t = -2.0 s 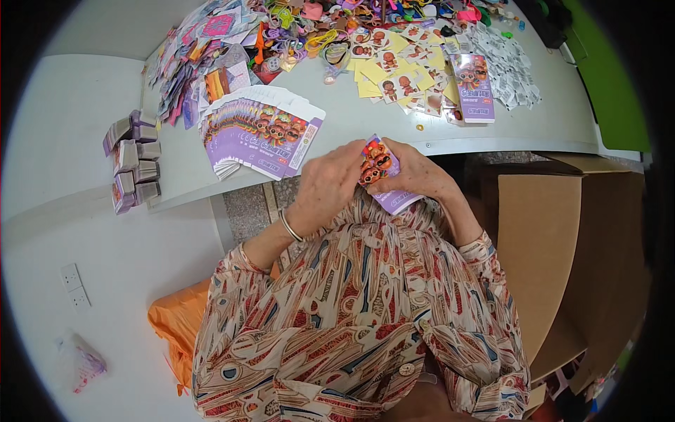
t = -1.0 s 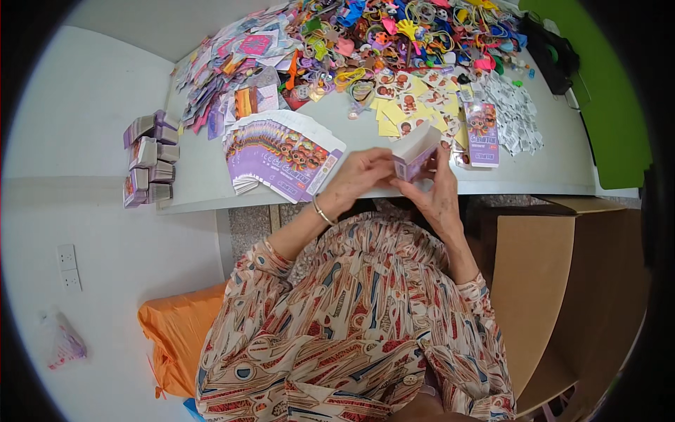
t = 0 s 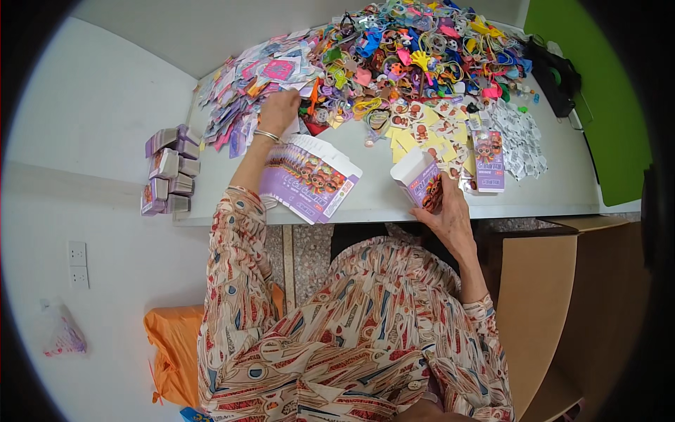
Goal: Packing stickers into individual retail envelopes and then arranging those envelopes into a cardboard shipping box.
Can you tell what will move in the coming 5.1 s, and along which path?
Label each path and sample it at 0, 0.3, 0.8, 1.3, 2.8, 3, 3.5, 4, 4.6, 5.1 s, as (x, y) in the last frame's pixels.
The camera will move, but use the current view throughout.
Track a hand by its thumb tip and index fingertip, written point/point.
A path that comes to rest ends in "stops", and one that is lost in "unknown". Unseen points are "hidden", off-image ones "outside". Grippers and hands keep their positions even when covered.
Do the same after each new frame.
purple cartoon retail box: (422, 183) (423, 181) (420, 177) (415, 198) (444, 188) (445, 186) (450, 187) (455, 193) (461, 188) (448, 186)
pale lilac printed card: hidden (282, 100) (322, 84) (396, 187) (434, 170) (434, 169) (441, 169) (445, 175) hidden hidden
small silver sachet: hidden hidden hidden hidden hidden hidden hidden (477, 114) (467, 121) (438, 165)
left hand: (301, 103)/(297, 98) (281, 100)/(278, 93) (307, 88)/(309, 80) (401, 183)/(396, 173) (406, 119)/(403, 122) (430, 145)/(426, 146) (480, 124)/(474, 119) (473, 124)/(471, 111) (472, 112)/(467, 114) (425, 132)/(427, 123)
right hand: (416, 211)/(442, 170) (417, 211)/(443, 173) (416, 208)/(445, 169) (422, 226)/(442, 183) (445, 221)/(471, 186) (445, 218)/(473, 182) (447, 222)/(477, 189) (449, 225)/(480, 194) (451, 217)/(479, 195) (441, 214)/(473, 183)

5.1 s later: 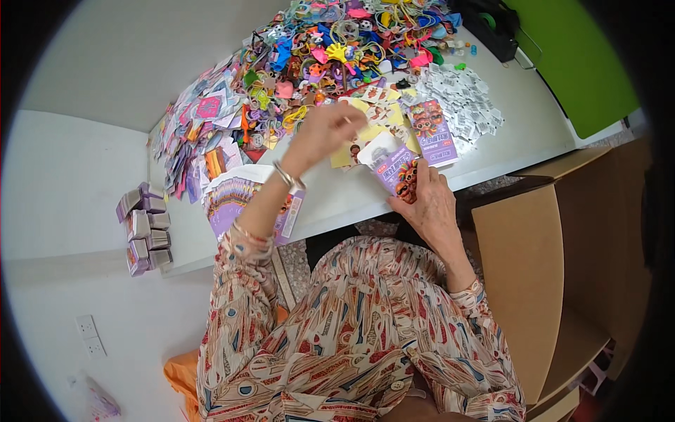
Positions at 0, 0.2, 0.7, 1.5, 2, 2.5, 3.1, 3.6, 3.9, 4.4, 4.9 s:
toy with yellow loop cord: (294, 117) (293, 112) (291, 98) (378, 135) (385, 134) (387, 133) (388, 130) (389, 129) (392, 127) (392, 128) (393, 145)
left hand: (356, 126)/(357, 115) (310, 99)/(304, 97) (292, 94)/(293, 95) (360, 120)/(359, 112) (349, 82)/(347, 80) (349, 77)/(349, 75) (376, 114)/(376, 111) (379, 135)/(380, 128) (380, 141)/(382, 135) (384, 127)/(385, 118) (379, 149)/(383, 141)

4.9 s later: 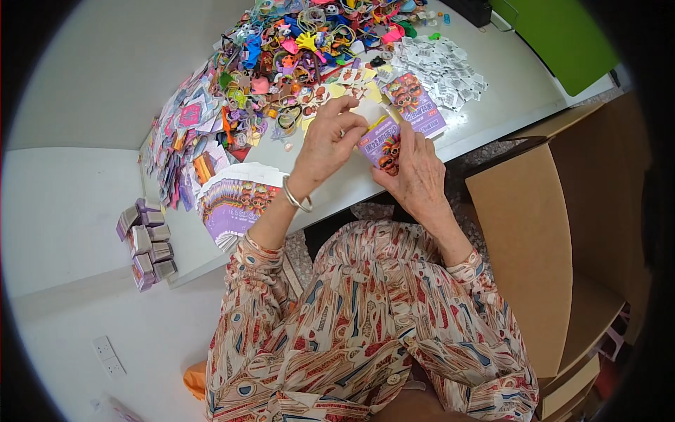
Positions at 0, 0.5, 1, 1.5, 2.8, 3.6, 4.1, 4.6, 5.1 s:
purple cartoon retail box: (382, 146) (377, 158) (381, 151) (376, 160) (377, 171) (355, 142) (301, 113) stops
purple cartoon retail box: (413, 105) (413, 105) (413, 105) (413, 105) (413, 105) (413, 105) (403, 112) (401, 131) (409, 128)
left hand: (360, 130)/(363, 122) (360, 138)/(369, 125) (369, 151)/(367, 132) (378, 164)/(378, 141) (362, 175)/(371, 150) (332, 146)/(327, 130) (371, 138)/(372, 100) (402, 158)/(389, 124) (358, 82)/(346, 80)
right hand: (381, 173)/(403, 127) (371, 181)/(388, 125) (369, 171)/(395, 118) (374, 179)/(382, 134) (371, 190)/(384, 133) (376, 161)/(417, 105) (403, 137)/(427, 98) (383, 159)/(411, 120) (390, 149)/(420, 125)

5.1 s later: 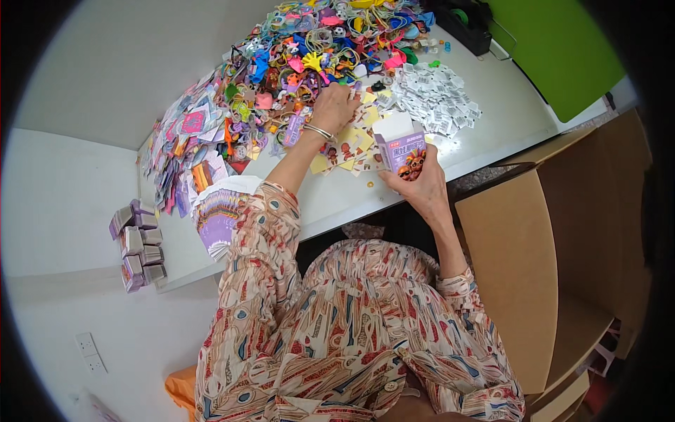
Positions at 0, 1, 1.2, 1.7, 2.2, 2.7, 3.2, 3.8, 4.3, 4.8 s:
purple cartoon retail box: (404, 151) (379, 155) (367, 166) (350, 170) (347, 170) (326, 167) (328, 174) (338, 175) (347, 188) (381, 176)
light blue printed card: hidden hidden hidden hidden hidden (274, 149) (322, 167) hidden hidden hidden
left hand: (358, 104)/(347, 101) (326, 100)/(322, 95) (243, 116)/(240, 114) (211, 137)/(212, 129) (203, 135)/(202, 131) (247, 138)/(250, 130) (304, 141)/(303, 132) (236, 110)/(235, 107) (367, 123)/(372, 106) (369, 102)/(368, 97)
right hand: (385, 171)/(414, 149) (379, 178)/(400, 143) (372, 185)/(390, 147) (356, 193)/(374, 148) (356, 196)/(374, 151) (340, 193)/(350, 143) (343, 203)/(351, 153) (347, 200)/(361, 152) (355, 216)/(365, 172) (379, 204)/(399, 162)

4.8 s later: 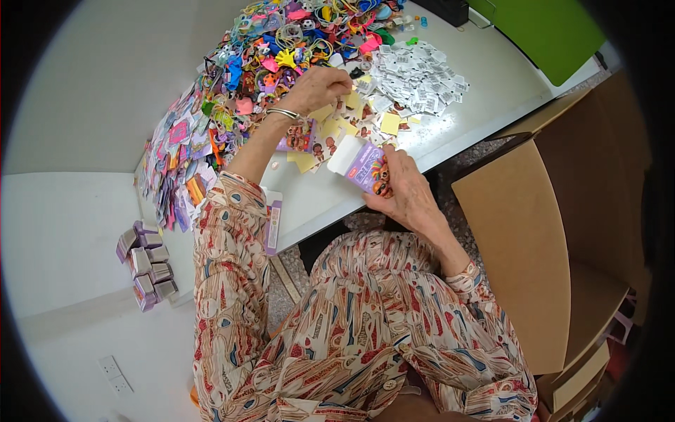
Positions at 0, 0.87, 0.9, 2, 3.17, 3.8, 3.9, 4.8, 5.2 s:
purple cartoon retail box: (365, 168) (389, 140) (389, 141) (407, 144) (397, 153) (391, 145) (388, 147) (349, 161) (320, 157)
yellow-backed sticker: (341, 103) (365, 102) (370, 110) hidden hidden hidden hidden hidden hidden
small silver sachet: hidden hidden hidden (364, 82) (391, 123) hidden hidden hidden hidden
purple toy with clear loop: hidden hidden hidden hidden hidden hidden hidden (222, 124) (244, 129)
left hand: (348, 92)/(346, 87) (358, 93)/(361, 90) (363, 101)/(365, 97) (365, 95)/(368, 81) (388, 133)/(387, 128) (312, 163)/(307, 157) (317, 169)/(313, 160) (221, 121)/(219, 122) (231, 119)/(238, 115)
right hand: (371, 195)/(385, 150) (388, 166)/(412, 129) (388, 167)/(412, 129) (401, 168)/(426, 136) (390, 175)/(417, 135) (387, 169)/(410, 127) (384, 171)/(406, 128) (348, 188)/(365, 137) (328, 185)/(339, 134)

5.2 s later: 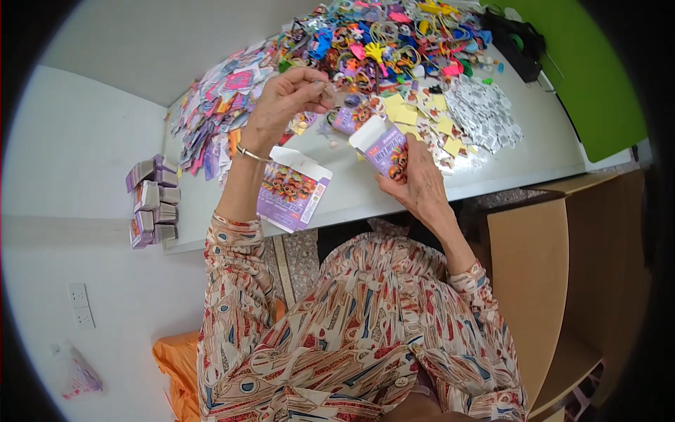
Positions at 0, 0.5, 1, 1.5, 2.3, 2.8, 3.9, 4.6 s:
purple cartoon retail box: (385, 151) (395, 162) (399, 166) (396, 170) (413, 164) (404, 169) (398, 162) (407, 168)
light blue printed card: hidden hidden hidden hidden (409, 150) (398, 157) (391, 150) hidden
purple toy with clear loop: (328, 97) (377, 138) (391, 139) (390, 143) hidden hidden hidden hidden
left hand: (321, 83)/(327, 82) (362, 125)/(367, 125) (369, 155)/(373, 145) (372, 159)/(383, 135) (315, 118)/(315, 106) (311, 120)/(313, 111) (372, 113)/(374, 109) (394, 171)/(376, 137)
right hand: (384, 179)/(409, 137) (385, 185)/(414, 142) (385, 185)/(416, 143) (383, 190)/(410, 146) (398, 185)/(430, 146) (392, 191)/(420, 151) (389, 186)/(418, 148) (391, 188)/(431, 140)

